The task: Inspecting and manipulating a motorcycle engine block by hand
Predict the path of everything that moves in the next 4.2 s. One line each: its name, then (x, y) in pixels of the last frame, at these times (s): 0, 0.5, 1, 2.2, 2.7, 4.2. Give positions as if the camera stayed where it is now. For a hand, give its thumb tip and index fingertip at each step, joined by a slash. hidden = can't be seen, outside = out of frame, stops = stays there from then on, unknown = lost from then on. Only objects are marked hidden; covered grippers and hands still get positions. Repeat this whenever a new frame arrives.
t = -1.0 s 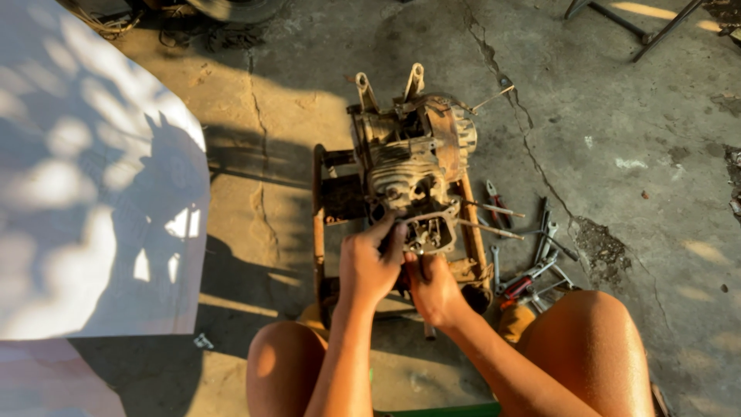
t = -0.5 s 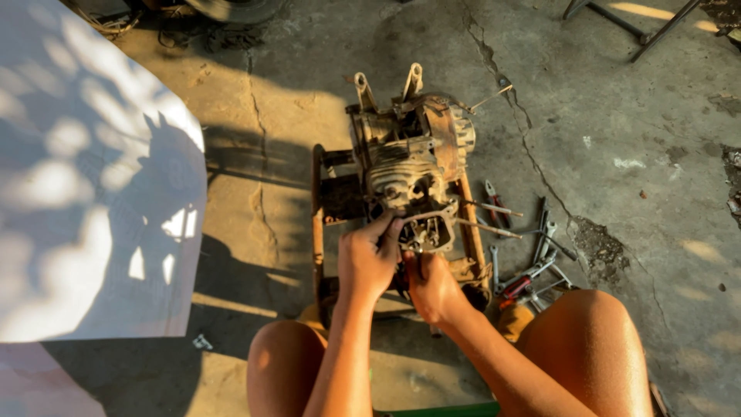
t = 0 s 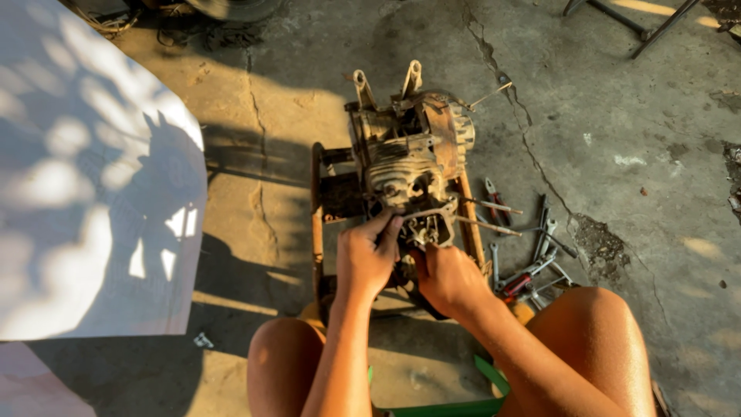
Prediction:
metal socket wrench: (419, 287) (414, 289) (424, 285) (437, 240) (431, 247) (422, 275)
left hand: (396, 220)/(395, 208) (399, 226)/(398, 209) (402, 235)/(392, 211) (405, 239)/(400, 206) (402, 241)/(396, 211) (409, 259)/(407, 267)
right hand: (417, 264)/(431, 274) (410, 249)/(407, 272) (407, 246)/(410, 271) (419, 249)/(424, 249) (418, 253)/(417, 253) (413, 292)/(426, 239)

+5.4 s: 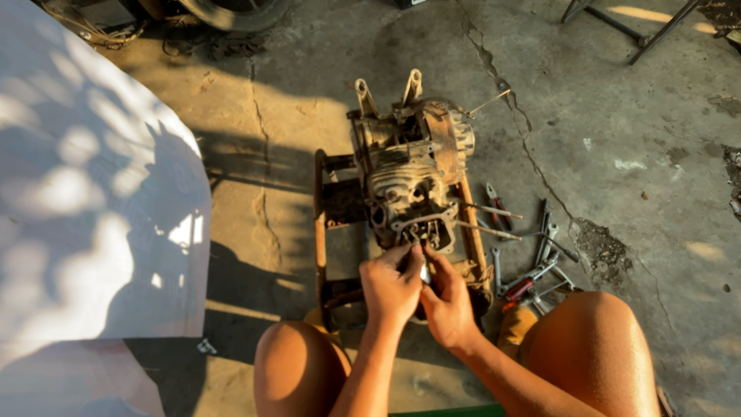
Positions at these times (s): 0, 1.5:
left hand: (416, 249)/(416, 253) (403, 259)/(414, 251)

